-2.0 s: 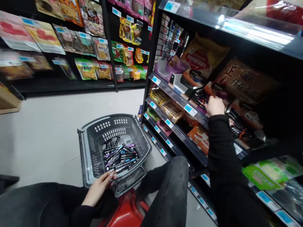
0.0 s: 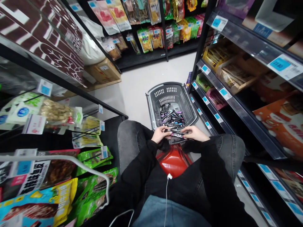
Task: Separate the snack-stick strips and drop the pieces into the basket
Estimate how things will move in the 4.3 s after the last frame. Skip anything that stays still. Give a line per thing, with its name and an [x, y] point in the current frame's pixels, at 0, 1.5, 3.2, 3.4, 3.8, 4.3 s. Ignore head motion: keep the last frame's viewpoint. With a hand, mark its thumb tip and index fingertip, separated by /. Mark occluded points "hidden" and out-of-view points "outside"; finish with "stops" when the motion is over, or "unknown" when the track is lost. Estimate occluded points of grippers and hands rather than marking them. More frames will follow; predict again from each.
black and purple snack-stick strip: [177, 134] [172, 131] [173, 143] [174, 143] [171, 133] [173, 122]
left hand: [172, 132]/[170, 130] [172, 130]/[171, 129] [179, 143]/[178, 141] unknown
right hand: [183, 137]/[180, 132] [175, 132]/[177, 131] [176, 127]/[176, 130] [178, 125]/[176, 127] [171, 135]/[172, 133] [184, 124]/[185, 120]

